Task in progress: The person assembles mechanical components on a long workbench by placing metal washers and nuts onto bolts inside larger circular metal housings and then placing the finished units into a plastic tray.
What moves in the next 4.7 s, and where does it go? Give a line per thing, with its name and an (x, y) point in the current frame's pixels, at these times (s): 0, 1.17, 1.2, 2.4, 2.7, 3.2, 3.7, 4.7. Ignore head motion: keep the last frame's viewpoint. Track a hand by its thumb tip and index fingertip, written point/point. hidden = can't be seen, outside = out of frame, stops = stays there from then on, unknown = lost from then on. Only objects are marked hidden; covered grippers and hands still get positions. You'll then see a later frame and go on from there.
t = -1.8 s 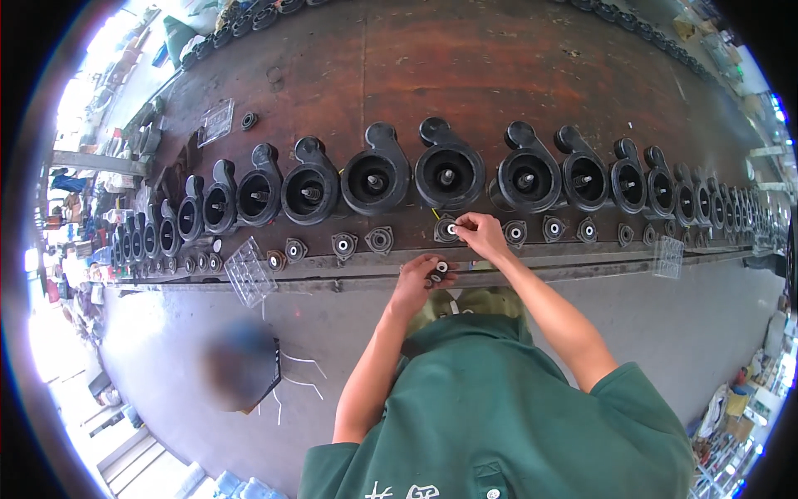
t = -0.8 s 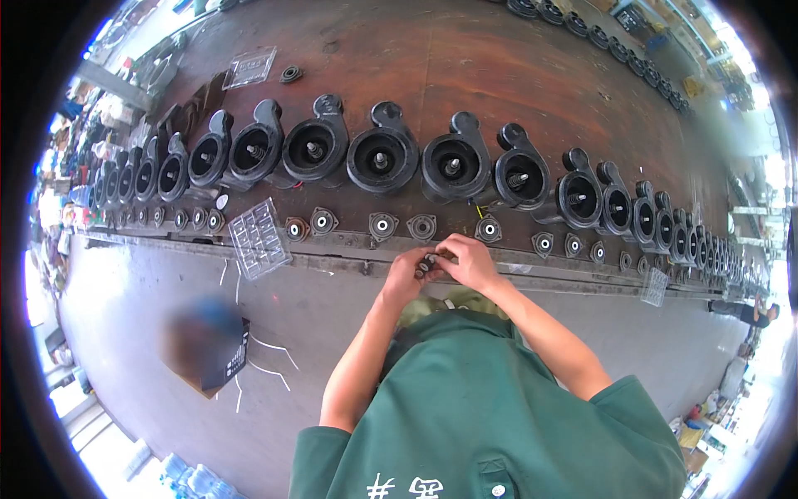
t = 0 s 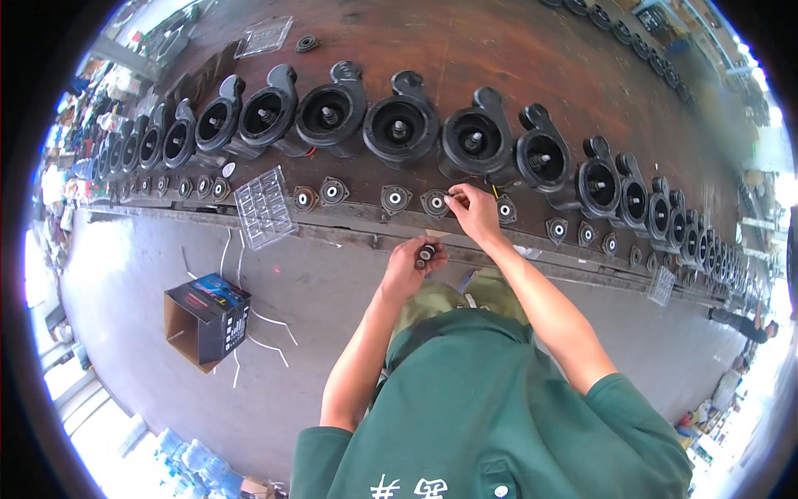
black-rimmed white washer: (425, 256) (620, 249) (616, 254) (610, 257) (600, 242) (628, 249) stops
black-rimmed white washer: hidden (647, 287) (647, 289) (647, 280) (637, 285) (640, 285) (665, 275) (686, 284)
left hand: (421, 237)/(436, 240) (631, 280)/(633, 287) (632, 277)/(634, 284) (630, 266)/(634, 267) (620, 273)/(623, 271) (621, 272)/(626, 270) (648, 270)/(650, 266) (668, 277)/(670, 276)
right hand: (447, 200)/(452, 193) (647, 262)/(645, 261) (646, 260)/(644, 259) (645, 266)/(645, 261) (631, 254)/(633, 251) (635, 263)/(636, 255) (659, 269)/(662, 263) (672, 288)/(675, 278)

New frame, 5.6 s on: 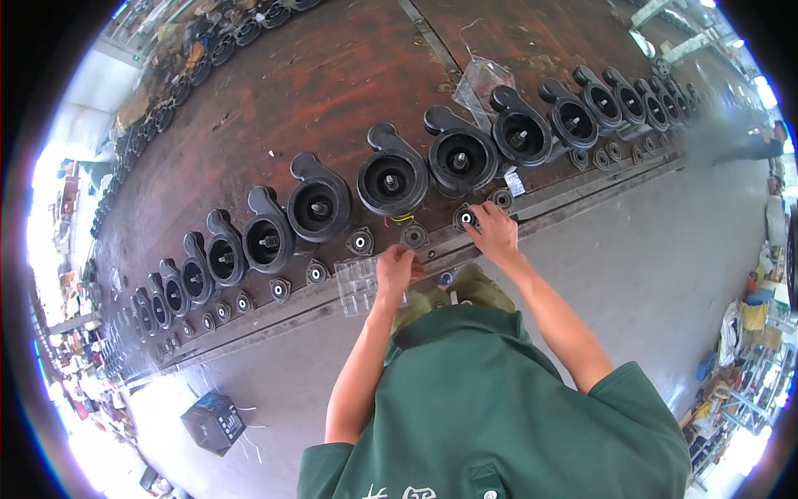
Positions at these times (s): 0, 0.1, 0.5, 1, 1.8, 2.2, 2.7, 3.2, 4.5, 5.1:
black-rimmed white washer: hidden hidden hidden (465, 269) (390, 266) (477, 298) (677, 450) outside (612, 317) (660, 418)
left hand: (410, 250)/(413, 252) (396, 252)/(401, 254) (392, 268)/(396, 270) (401, 338)/(400, 341) (378, 266)/(376, 260) (452, 295)/(453, 298) (634, 448)/(651, 435) outside (585, 314)/(593, 286) (616, 405)/(625, 375)
right hand: (468, 225)/(472, 212) (469, 225)/(472, 215) (469, 228)/(472, 216) (496, 261)/(504, 258) (452, 414)/(450, 417) (434, 436)/(433, 440) (531, 387)/(527, 387) (567, 318)/(565, 315) (595, 229)/(600, 226) (602, 265)/(607, 252)

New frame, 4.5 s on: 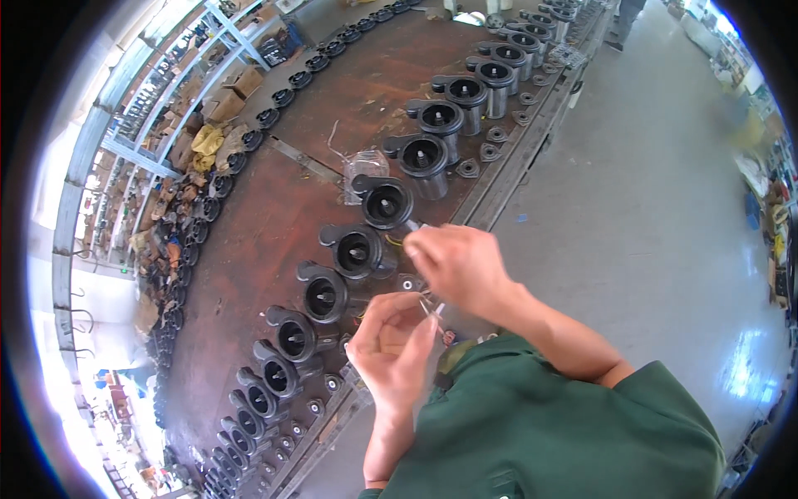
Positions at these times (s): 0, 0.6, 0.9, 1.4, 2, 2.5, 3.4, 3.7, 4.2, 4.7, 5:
black-rimmed white washer: (434, 308) (439, 376) (371, 346) (377, 325) stops
left hand: (428, 318)/(414, 295) (440, 381)/(450, 350) (376, 349)/(367, 346) (386, 330)/(372, 326) (402, 335)/(374, 324) (412, 346)/(390, 338) (548, 182)/(542, 173) (583, 103)/(578, 99) (568, 66)/(563, 63) (556, 72)/(553, 72) (556, 70)/(552, 70)
right hand: (417, 247)/(419, 242) (506, 247)/(503, 234) (506, 274)/(504, 262) (472, 297)/(471, 287) (432, 309)/(431, 300) (431, 300)/(413, 285) (570, 169)/(569, 166) (583, 122)/(582, 123) (563, 62)/(558, 59) (564, 66)/(561, 67) (564, 67)/(557, 62)

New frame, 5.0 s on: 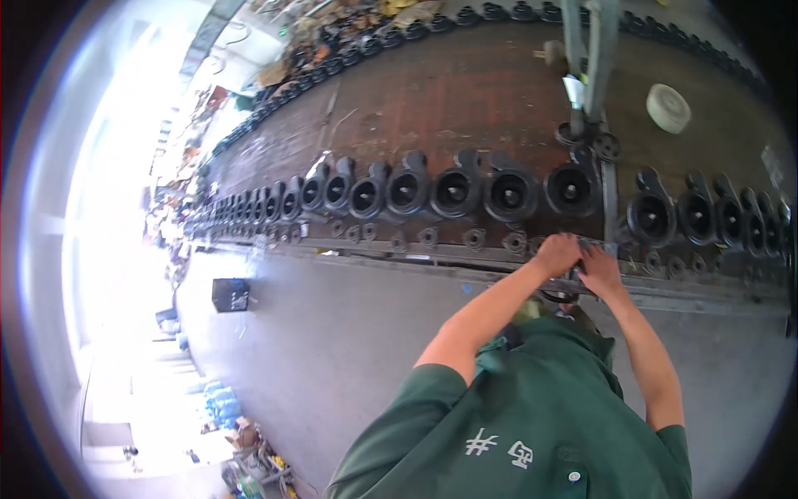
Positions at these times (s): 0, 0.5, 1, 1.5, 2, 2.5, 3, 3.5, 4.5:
black-rimmed white washer: hidden hidden hidden (542, 275) (525, 271) (418, 274) (343, 229) (345, 229) (338, 229)
black-rimmed white washer: hidden hidden hidden hidden hidden (402, 295) (311, 259) (317, 260) (303, 242)
left hand: (567, 258)/(567, 252) (569, 260)/(571, 250) (554, 273)/(558, 268) (531, 263)/(547, 267) (523, 274)/(534, 265) (399, 294)/(405, 288) (311, 257)/(314, 256) (319, 260)/(323, 257) (304, 243)/(306, 242)
right hand: (580, 268)/(583, 254) (579, 268)/(581, 250) (560, 281)/(563, 269) (542, 289)/(544, 268) (533, 280)/(533, 264) (425, 276)/(426, 272) (348, 229)/(354, 227) (351, 229)/(354, 227) (319, 258)/(326, 259)

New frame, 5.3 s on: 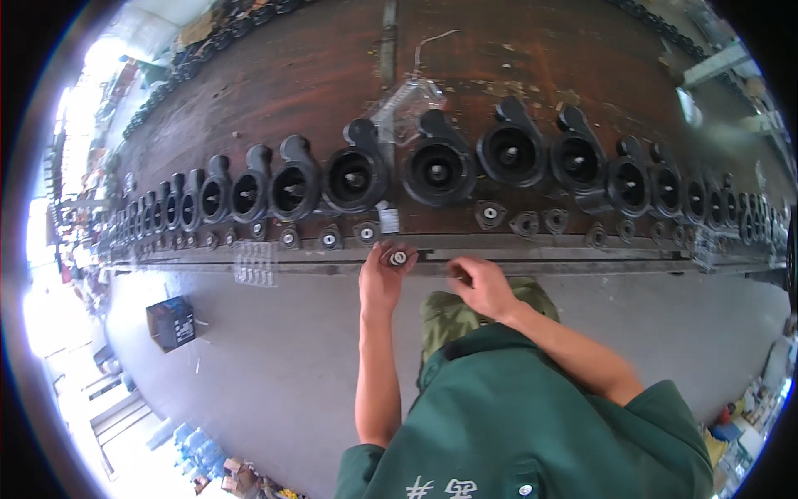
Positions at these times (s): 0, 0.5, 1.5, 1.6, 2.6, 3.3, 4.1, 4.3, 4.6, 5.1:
black-rimmed white washer: (398, 258) (483, 267) (550, 220) (549, 220) (556, 220) stops
black-rimmed white washer: hidden hidden hidden hidden (569, 264) (592, 236) stops
left hand: (377, 245)/(392, 242) (476, 265)/(486, 253) (515, 225)/(509, 229) (515, 225)/(509, 229) (555, 236)/(566, 246) (578, 260)/(577, 262) (624, 264)/(623, 268) (655, 257)/(655, 261) (682, 256)/(683, 261) (683, 242)/(678, 247)
right hand: (451, 281)/(452, 270) (491, 278)/(492, 261) (552, 226)/(553, 215) (549, 225)/(551, 214) (569, 269)/(573, 256) (588, 236)/(588, 233) (701, 251)/(704, 243) (693, 252)/(695, 239) (690, 251)/(692, 245) (699, 248)/(703, 237)

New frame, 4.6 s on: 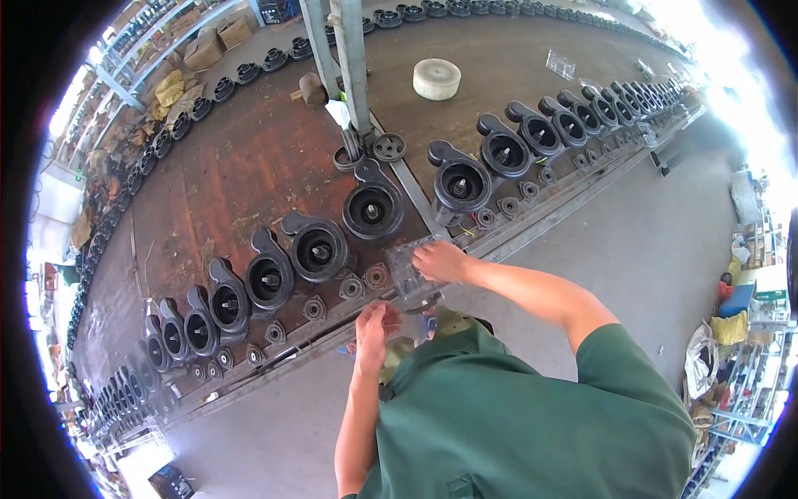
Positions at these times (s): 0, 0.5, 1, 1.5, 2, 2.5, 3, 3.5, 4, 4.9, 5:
black-rimmed white washer: hidden hidden hidden hidden hidden hidden (333, 327) hidden hidden hidden (282, 489)
small stack of washers: hidden (417, 257) (382, 320) (363, 324) (343, 360) (339, 407) (364, 419) (380, 426) (372, 408) hidden hidden
left hand: (378, 304)/(389, 306) (386, 281)/(395, 285) (367, 300)/(389, 300) (355, 309)/(367, 308) (337, 344)/(345, 346) (325, 398)/(331, 395) (379, 394)/(387, 395) (375, 426)/(382, 424) (368, 407)/(375, 406) (398, 402)/(405, 400) (378, 415)/(385, 412)
right hand: (427, 272)/(423, 263) (420, 268)/(420, 250) (386, 329)/(384, 318) (381, 287)/(387, 280) (384, 281)/(381, 268) (367, 314)/(363, 303) (395, 348)/(398, 342) (357, 309)/(356, 313) (356, 295)/(354, 290) (315, 457)/(335, 469) (295, 469)/(323, 479)

